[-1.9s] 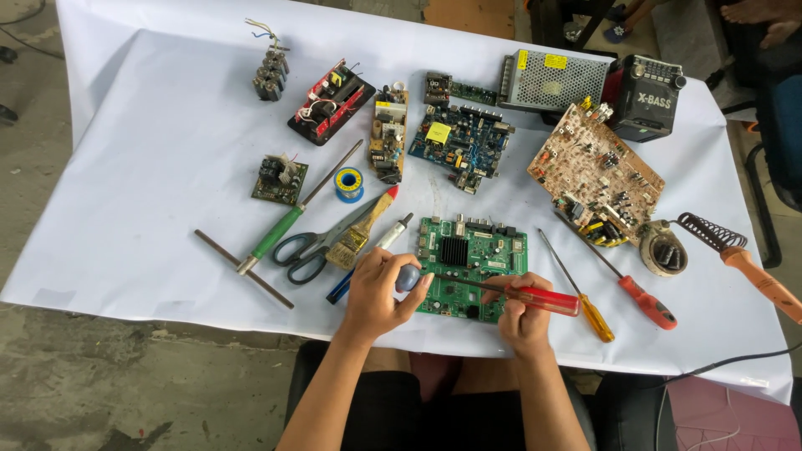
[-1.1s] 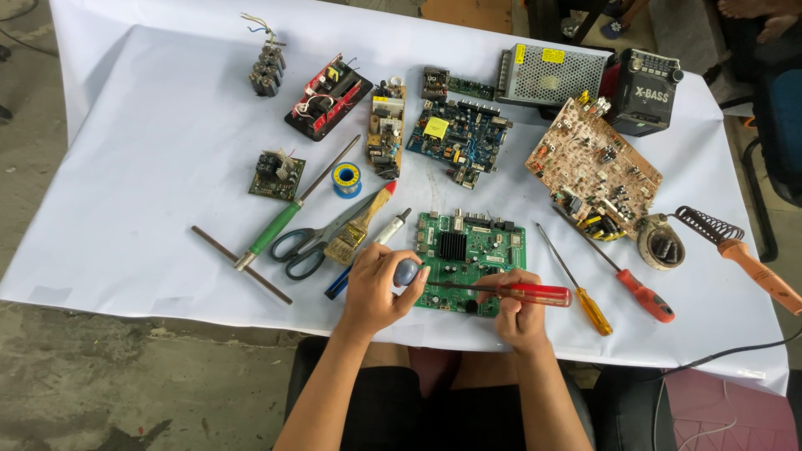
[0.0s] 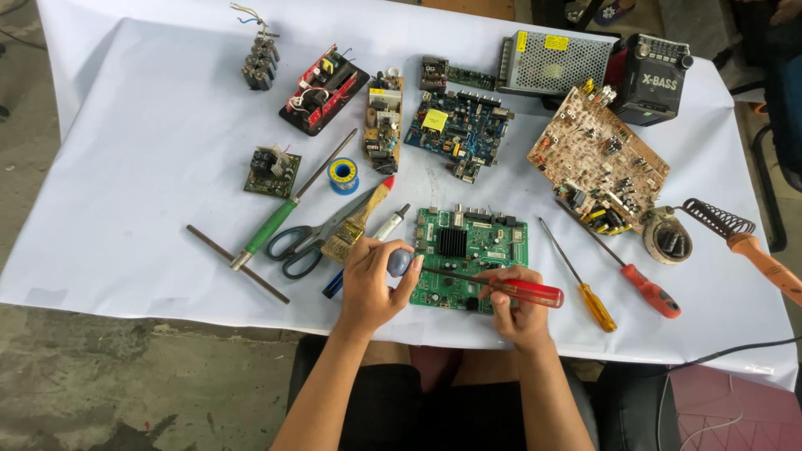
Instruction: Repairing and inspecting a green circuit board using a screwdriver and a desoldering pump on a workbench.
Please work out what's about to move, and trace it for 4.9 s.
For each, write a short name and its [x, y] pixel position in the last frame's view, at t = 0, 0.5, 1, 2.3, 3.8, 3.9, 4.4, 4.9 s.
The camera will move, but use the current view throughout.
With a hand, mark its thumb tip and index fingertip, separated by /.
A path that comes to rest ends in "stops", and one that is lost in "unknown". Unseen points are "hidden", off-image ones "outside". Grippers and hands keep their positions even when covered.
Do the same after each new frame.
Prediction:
translucent red-handled screwdriver: [510, 286] [513, 286] [605, 293] [611, 303] [620, 307] stops
stubby blue-grey screwdriver: [400, 262] [401, 262] [424, 279] [489, 295] [495, 302] stops
left hand: [417, 256]/[411, 253] [418, 255]/[411, 251] [446, 280]/[439, 269] [505, 304]/[503, 285] [508, 314]/[505, 292] stops
right hand: [497, 296]/[503, 278] [500, 293]/[507, 276] [599, 302]/[591, 281] [622, 313]/[606, 293] [632, 320]/[615, 296] stops

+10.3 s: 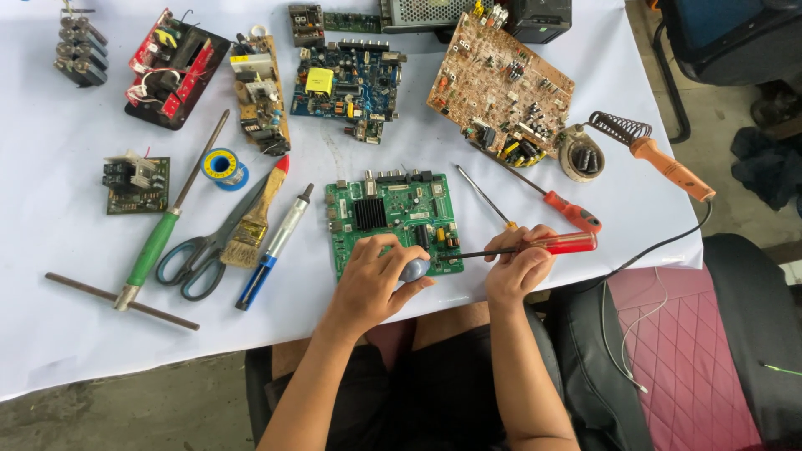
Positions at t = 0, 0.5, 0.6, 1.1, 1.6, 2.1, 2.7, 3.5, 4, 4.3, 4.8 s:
translucent red-handled screwdriver: [536, 247] [535, 245] [535, 245] [538, 247] [555, 254] [544, 249] [538, 248] [538, 242] [532, 236] [531, 235] [544, 209]
stubby blue-grey screwdriver: [415, 269] [417, 271] [415, 269] [417, 273] [412, 266] [413, 264] [414, 266] [390, 264] [379, 232] [401, 153] [392, 175]
left hand: [432, 278]/[425, 255] [432, 280]/[426, 258] [432, 278]/[425, 255] [432, 282]/[426, 260] [429, 274]/[423, 251] [428, 274]/[424, 249] [429, 273]/[425, 251] [407, 264]/[397, 246] [404, 231]/[393, 219] [424, 159]/[413, 152] [415, 179]/[403, 176]
right hand: [547, 259]/[527, 237] [548, 257]/[526, 234] [550, 259]/[528, 235] [552, 258]/[531, 236] [565, 270]/[549, 243] [552, 261]/[537, 237] [548, 258]/[532, 236] [535, 237]/[541, 230] [523, 227]/[536, 225] [526, 228]/[535, 224] [546, 204]/[533, 199]

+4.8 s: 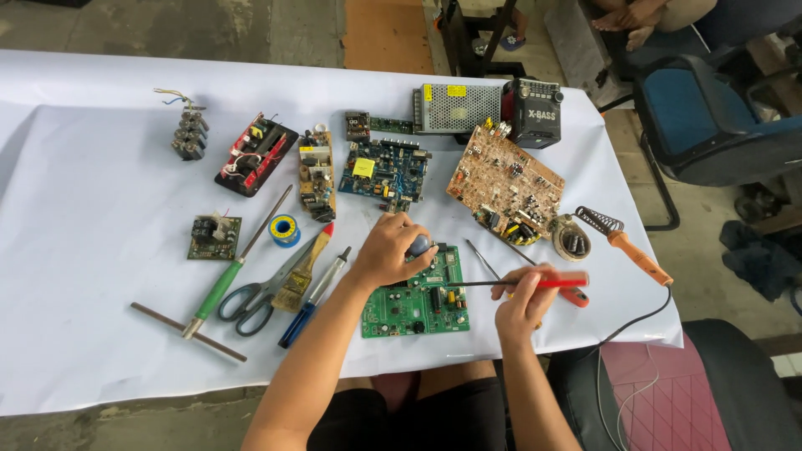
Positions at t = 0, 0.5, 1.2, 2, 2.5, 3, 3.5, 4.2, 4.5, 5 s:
translucent red-handled screwdriver: [535, 281] [485, 213] [477, 211] [487, 211] stops
stubby blue-grey screwdriver: [419, 246] [410, 236] [421, 241] [333, 262] stops
blue and silver desoldering pump: [315, 299] [315, 299] [315, 299] [322, 291] [327, 286] [325, 299] [327, 279] [379, 222] [374, 227] [387, 235]
left hand: [435, 249]/[426, 246] [428, 239]/[418, 236] [435, 245]/[428, 241] [340, 263]/[342, 250] [336, 295]/[325, 279] [326, 314]/[320, 303] [336, 278]/[339, 261] [351, 201]/[379, 235] [339, 206]/[368, 239] [362, 220]/[385, 246]
right hand: [537, 277]/[527, 272] [488, 209]/[472, 206] [479, 207]/[462, 210] [491, 207]/[475, 203] [492, 208]/[476, 203] [493, 204]/[477, 210] [493, 208]/[477, 203] stops

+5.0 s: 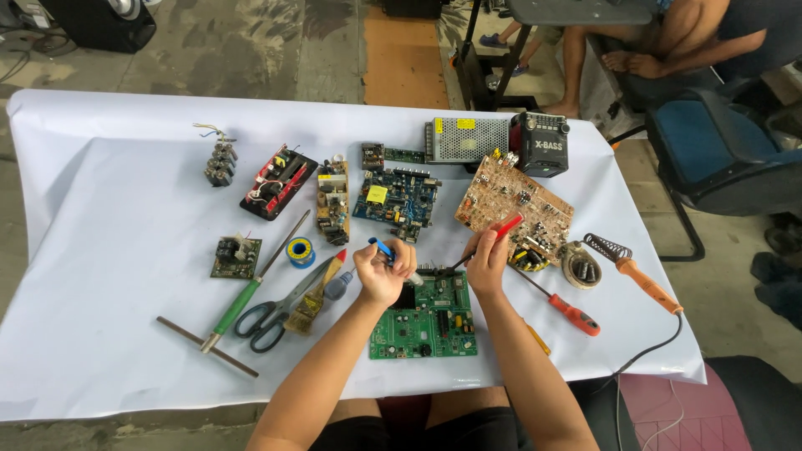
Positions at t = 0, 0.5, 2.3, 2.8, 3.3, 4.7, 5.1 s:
translucent red-handled screwdriver: [491, 239] [484, 234] [487, 234] [487, 235] [487, 237] [480, 236] [475, 240]
left hand: [370, 245]/[392, 270] [392, 250]/[422, 265] unknown
right hand: [494, 234]/[479, 230] [483, 231]/[468, 233] [490, 232]/[477, 228] [490, 231]/[476, 228] [490, 233]/[477, 229] [483, 233]/[468, 230] [478, 235]/[466, 230]

